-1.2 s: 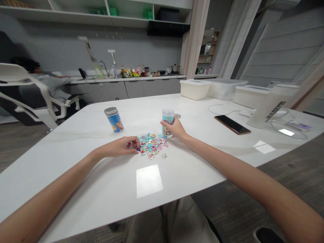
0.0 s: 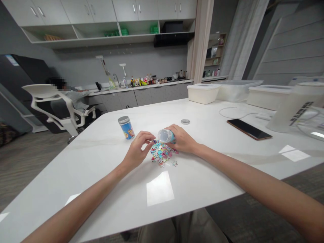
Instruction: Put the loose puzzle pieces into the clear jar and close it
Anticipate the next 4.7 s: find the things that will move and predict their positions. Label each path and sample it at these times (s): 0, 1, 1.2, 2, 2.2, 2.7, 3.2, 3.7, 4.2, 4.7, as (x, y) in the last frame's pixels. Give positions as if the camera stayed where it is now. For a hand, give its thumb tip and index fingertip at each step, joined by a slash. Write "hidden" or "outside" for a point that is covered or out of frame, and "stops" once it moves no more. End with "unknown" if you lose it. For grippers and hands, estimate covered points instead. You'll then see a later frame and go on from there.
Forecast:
clear plastic jar with light blue label: (167, 136) (179, 127) (177, 129) (176, 130) (176, 130) (173, 129) (166, 141) (178, 126) (176, 130) (175, 129)
small colorful puzzle piece: hidden hidden hidden hidden (151, 148) (151, 145) (160, 142) hidden hidden hidden
left hand: (154, 142)/(155, 141) (145, 143)/(147, 140) (148, 147)/(148, 145) (150, 148)/(151, 146) (150, 148)/(152, 148) (151, 145)/(150, 144) (158, 147)/(160, 145) (153, 152)/(153, 152) (152, 151)/(154, 151) (153, 152)/(151, 153)
right hand: (167, 143)/(164, 133) (172, 128)/(177, 122) (170, 129)/(176, 124) (170, 132)/(174, 127) (170, 132)/(174, 128) (169, 136)/(172, 128) (166, 147)/(160, 135) (171, 130)/(176, 125) (169, 132)/(174, 127) (169, 134)/(174, 128)

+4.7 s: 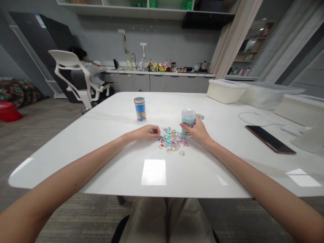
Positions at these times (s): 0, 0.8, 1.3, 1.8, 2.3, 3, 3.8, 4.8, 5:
clear plastic jar with light blue label: (188, 122) (176, 131) (187, 122) (185, 124) (176, 129) (194, 119) (186, 123) (177, 127) (182, 121)
small colorful puzzle piece: (160, 137) (169, 130) hidden hidden hidden hidden hidden hidden hidden
small red puzzle piece: hidden hidden hidden (162, 138) (169, 127) hidden hidden hidden hidden
small red puzzle piece: hidden hidden hidden hidden hidden (161, 146) (160, 143) (164, 127) hidden
left hand: (161, 138)/(159, 139) (168, 130)/(167, 132) (162, 140)/(162, 137) (163, 139)/(159, 138) (166, 127)/(166, 127) (164, 140)/(161, 139) (162, 145)/(159, 142) (163, 128)/(164, 128) (166, 142)/(164, 141)
right hand: (181, 125)/(186, 120) (175, 137)/(171, 123) (180, 122)/(186, 118) (178, 125)/(184, 120) (174, 136)/(173, 122) (186, 117)/(190, 116) (178, 125)/(184, 120) (174, 134)/(175, 121) (177, 129)/(183, 112)

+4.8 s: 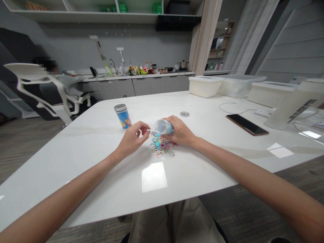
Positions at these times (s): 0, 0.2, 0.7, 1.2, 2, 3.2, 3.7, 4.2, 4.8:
clear plastic jar with light blue label: (164, 128) (167, 121) (174, 120) (173, 119) (163, 127) (174, 117) (168, 123) (160, 130) (171, 116)
small colorful puzzle piece: hidden hidden (154, 147) (150, 136) hidden hidden hidden hidden hidden
small colorful puzzle piece: hidden hidden hidden hidden hidden (153, 147) (152, 135) (154, 132) hidden
left hand: (149, 132)/(150, 132) (155, 146)/(154, 144) (155, 149)/(152, 147) (153, 136)/(148, 135) (146, 126)/(144, 129) (154, 149)/(155, 149) (151, 134)/(151, 139) (151, 133)/(154, 134) (147, 130)/(148, 124)
right hand: (162, 136)/(161, 122) (164, 130)/(167, 112) (169, 122)/(174, 112) (169, 125)/(172, 115) (163, 135)/(161, 120) (169, 121)/(174, 116) (164, 129)/(167, 119) (161, 138)/(156, 123) (166, 122)/(173, 112)

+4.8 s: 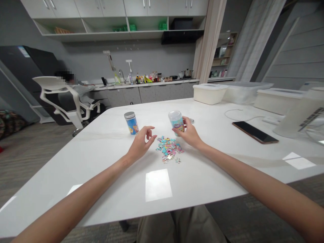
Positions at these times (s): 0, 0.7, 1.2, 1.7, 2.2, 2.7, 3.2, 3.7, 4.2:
clear plastic jar with light blue label: (177, 123) (174, 126) (165, 138) (180, 121) (179, 123) (172, 128) (168, 135) (182, 121) (178, 125)
small colorful puzzle piece: hidden (159, 151) (158, 138) hidden hidden hidden hidden hidden hidden
small colorful puzzle piece: hidden hidden hidden hidden (164, 158) (163, 142) (163, 137) hidden hidden
left hand: (155, 136)/(155, 130) (159, 152)/(157, 151) (158, 139)/(156, 139) (161, 145)/(160, 145) (165, 160)/(167, 159) (161, 145)/(162, 145) (157, 142)/(163, 140) (165, 156)/(164, 151) (167, 160)/(169, 160)
right hand: (172, 129)/(178, 119) (171, 134)/(173, 123) (167, 145)/(163, 133) (175, 126)/(178, 119) (175, 127)/(179, 120) (171, 137)/(171, 124) (168, 144)/(166, 130) (177, 125)/(183, 119) (174, 129)/(179, 122)

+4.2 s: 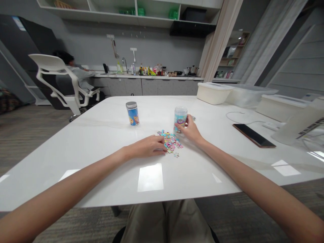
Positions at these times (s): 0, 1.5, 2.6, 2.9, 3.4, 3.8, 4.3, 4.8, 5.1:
clear plastic jar with light blue label: (180, 120) (175, 122) (174, 129) (179, 125) (184, 124) (181, 126) (175, 130) (186, 124) (183, 125)
small colorful puzzle piece: (166, 151) (160, 134) (169, 130) hidden hidden hidden hidden hidden hidden
left hand: (165, 153)/(167, 153) (161, 137)/(158, 135) (171, 133)/(169, 131) (164, 129)/(165, 126) (178, 155)/(176, 151) (179, 150)/(175, 145) (170, 131)/(167, 120) (162, 146)/(162, 143) (161, 144)/(163, 142)
right hand: (175, 124)/(181, 118) (171, 129)/(175, 118) (176, 138)/(175, 124) (177, 133)/(180, 121) (180, 128)/(186, 120) (180, 133)/(182, 121) (177, 138)/(176, 125) (181, 128)/(188, 120) (178, 131)/(184, 122)

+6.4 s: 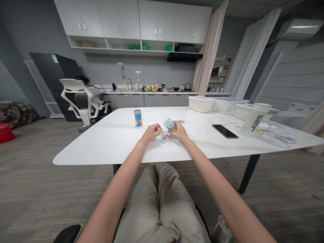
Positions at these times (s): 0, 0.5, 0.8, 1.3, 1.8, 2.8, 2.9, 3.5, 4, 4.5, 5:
clear plastic jar with light blue label: (170, 126) (172, 124) (171, 125) (167, 128) (177, 122) (173, 124) (173, 124) (167, 128) (176, 125) stops
left hand: (162, 129)/(162, 131) (167, 139)/(161, 138) (161, 125)/(158, 126) (158, 123)/(159, 120) (162, 138)/(161, 138) (164, 137)/(163, 136) (164, 133)/(162, 134) (162, 128)/(164, 128) (158, 133)/(157, 133) (157, 135)/(159, 135) (158, 136)/(160, 134)
right hand: (169, 131)/(171, 123) (170, 130)/(173, 123) (169, 131)/(171, 123) (168, 134)/(168, 125) (173, 123)/(178, 120) (170, 128)/(175, 123) (170, 129)/(174, 123) (169, 134)/(167, 125) (174, 126)/(180, 121) (167, 137)/(165, 135) (167, 136)/(166, 135)

